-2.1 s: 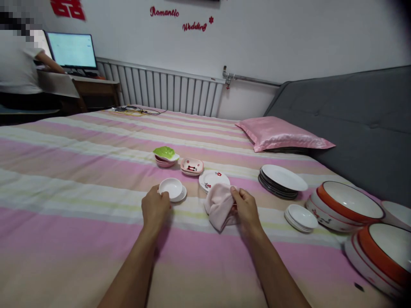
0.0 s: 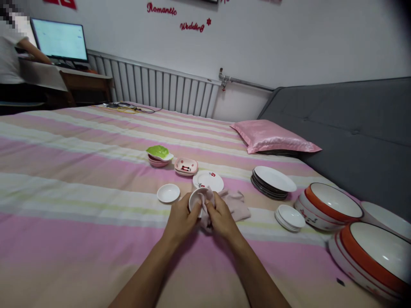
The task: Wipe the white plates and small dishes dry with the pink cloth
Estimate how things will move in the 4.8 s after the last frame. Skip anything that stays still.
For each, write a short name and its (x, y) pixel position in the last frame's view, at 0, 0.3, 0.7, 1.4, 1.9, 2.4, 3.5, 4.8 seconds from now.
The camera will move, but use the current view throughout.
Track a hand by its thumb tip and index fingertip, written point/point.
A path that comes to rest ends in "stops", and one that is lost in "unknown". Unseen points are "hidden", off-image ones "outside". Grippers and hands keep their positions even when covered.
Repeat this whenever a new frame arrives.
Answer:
small white dish: (200, 201) (197, 202) (191, 204) (191, 205) (189, 201) (197, 210) (201, 211) (201, 208)
pink cloth: (222, 206) (222, 205) (218, 208) (214, 210) (216, 208) (219, 204) (230, 200) (233, 199)
left hand: (200, 200)/(202, 196) (198, 197)/(200, 205) (193, 193)/(193, 209) (200, 200)/(196, 207) (196, 195)/(192, 205) (202, 204)/(200, 210) (202, 203)/(208, 204) (202, 202)/(203, 199)
right hand: (206, 199)/(202, 197) (201, 203)/(201, 195) (200, 209)/(202, 194) (220, 197)/(220, 191) (229, 212)/(222, 209) (238, 192)/(236, 185) (208, 202)/(206, 203) (208, 199)/(209, 201)

